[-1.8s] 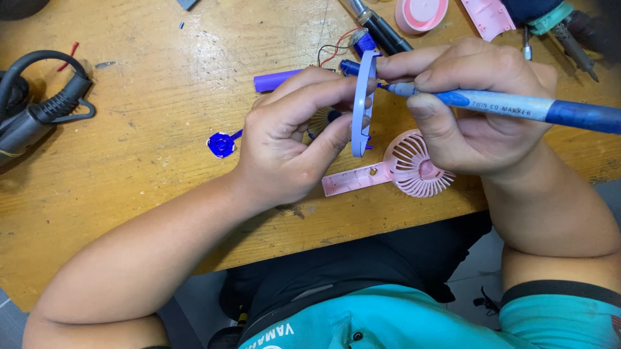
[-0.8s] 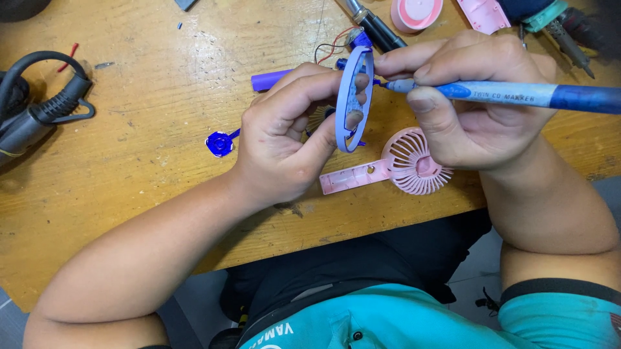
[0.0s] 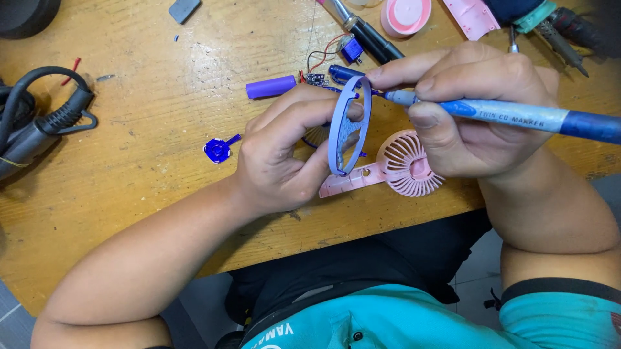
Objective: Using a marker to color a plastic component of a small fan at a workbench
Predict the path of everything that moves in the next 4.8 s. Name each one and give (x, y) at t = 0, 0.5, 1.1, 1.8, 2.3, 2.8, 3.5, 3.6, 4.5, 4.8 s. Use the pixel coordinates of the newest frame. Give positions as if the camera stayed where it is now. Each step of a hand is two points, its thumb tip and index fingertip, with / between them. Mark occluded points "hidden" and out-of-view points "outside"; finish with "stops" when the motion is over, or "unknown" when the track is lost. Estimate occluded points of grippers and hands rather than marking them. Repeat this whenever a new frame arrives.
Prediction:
round blue fan cover with Eiffel Tower design: (349, 125) (337, 108) (330, 96) (327, 101) (331, 105) (332, 106) (342, 120) (346, 127) (354, 99) (343, 105)
blue twin-tip marker: (503, 114) (526, 84) (533, 75) (517, 123) (500, 154) (498, 160) (515, 85) (499, 90) (460, 58) (446, 69)
left hand: (346, 129)/(354, 107) (339, 128)/(345, 94) (324, 115)/(349, 90) (319, 121)/(348, 93) (322, 126)/(351, 99) (324, 128)/(353, 104) (335, 138)/(362, 115) (337, 142)/(367, 126) (349, 120)/(345, 91) (344, 126)/(338, 102)
right hand: (415, 100)/(430, 89) (470, 74)/(474, 61) (475, 59)/(482, 29) (473, 109)/(399, 93) (448, 141)/(461, 128) (444, 159)/(453, 136) (487, 88)/(491, 55) (454, 73)/(458, 47) (399, 72)/(418, 41) (384, 88)/(400, 52)

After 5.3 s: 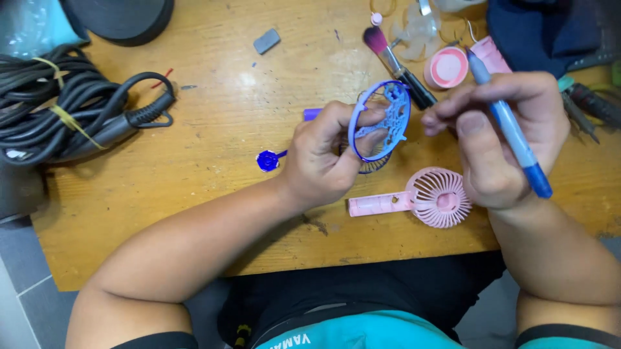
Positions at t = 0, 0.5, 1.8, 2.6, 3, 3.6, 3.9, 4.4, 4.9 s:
round blue fan cover with Eiffel Tower design: (379, 121) (385, 123) (393, 143) (396, 146) stops
blue twin-tip marker: (506, 121) (489, 130) (511, 164) (500, 172) (501, 171) stops
left hand: (376, 140)/(374, 118) (385, 140)/(386, 117) (388, 153)/(394, 142) (391, 153)/(399, 147) stops
right hand: (471, 112)/(486, 94) (458, 121)/(474, 103) (441, 152)/(440, 136) (429, 158)/(431, 144) stops

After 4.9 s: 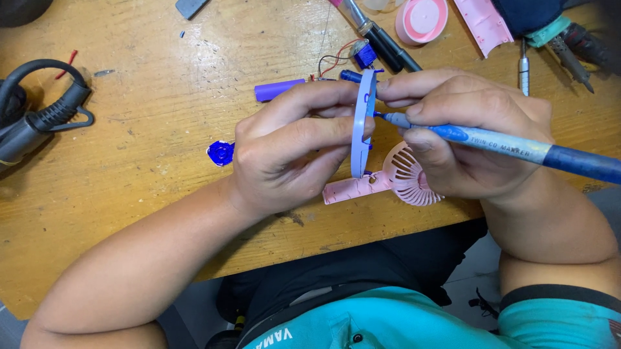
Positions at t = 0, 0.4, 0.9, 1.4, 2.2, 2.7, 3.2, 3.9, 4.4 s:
round blue fan cover with Eiffel Tower design: (364, 123) (364, 123) (364, 123) (364, 123) (352, 112) (356, 94) (361, 110) (370, 155) (380, 136)
blue twin-tip marker: (500, 142) (501, 143) (508, 136) (511, 135) (524, 115) (546, 94) (476, 67) (446, 99) (462, 89)
left hand: (361, 133)/(369, 124) (361, 132)/(368, 125) (360, 131)/(369, 126) (359, 130)/(367, 128) (357, 128)/(353, 111) (354, 112)/(359, 83) (353, 111)/(369, 97) (367, 152)/(384, 149) (362, 144)/(383, 132)
right hand: (410, 134)/(412, 111) (409, 132)/(413, 111) (416, 126)/(416, 110) (421, 126)/(419, 110) (446, 107)/(449, 90) (493, 72)/(498, 35) (426, 79)/(435, 28) (384, 125)/(393, 83) (396, 102)/(409, 68)

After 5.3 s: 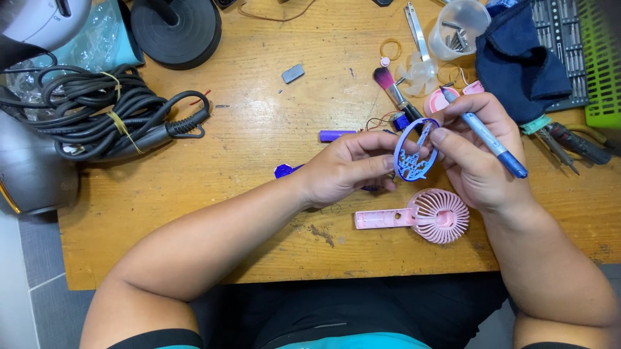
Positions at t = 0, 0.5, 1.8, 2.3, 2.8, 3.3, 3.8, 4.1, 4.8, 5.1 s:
round blue fan cover with Eiffel Tower design: (416, 149) (412, 147) (389, 136) (390, 143) (389, 147) (383, 132) (386, 134) (385, 132) (397, 140) (403, 150)
blue twin-tip marker: (482, 132) (474, 133) (516, 151) (508, 155) (511, 152) (509, 136) (504, 126) (506, 125) (512, 131) (509, 145)
left hand: (395, 165)/(416, 150) (395, 160)/(414, 147) (381, 147)/(392, 139) (380, 152)/(387, 147) (384, 159)/(391, 159) (372, 142)/(378, 134) (379, 141)/(383, 136) (382, 138)/(378, 129) (394, 156)/(386, 135) (397, 164)/(391, 146)
right hand: (434, 134)/(448, 112) (429, 138)/(442, 115) (464, 140)/(463, 126) (446, 148)/(457, 134) (449, 152)/(459, 141) (451, 141)/(454, 131) (456, 135)/(451, 126) (461, 130)/(459, 120) (466, 129)/(472, 120) (447, 142)/(457, 131)

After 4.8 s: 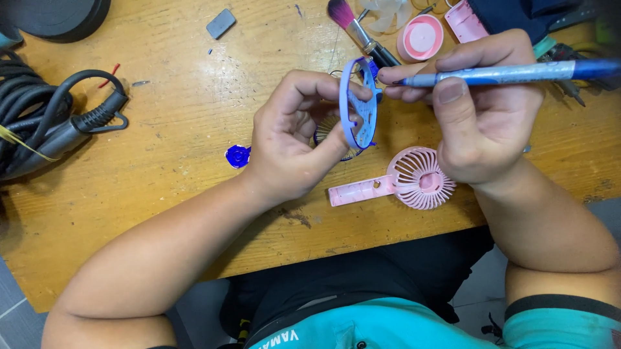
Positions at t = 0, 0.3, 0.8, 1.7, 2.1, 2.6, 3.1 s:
round blue fan cover with Eiffel Tower design: (358, 104) (366, 116) (369, 120) stops
blue twin-tip marker: (506, 75) (502, 94) (501, 102) (478, 118) stops
left hand: (356, 126)/(343, 98) (361, 135)/(351, 113) (362, 136)/(354, 116) stops
right hand: (444, 79)/(452, 64) (420, 98)/(433, 81) (417, 104)/(430, 88) (396, 115)/(405, 98) stops

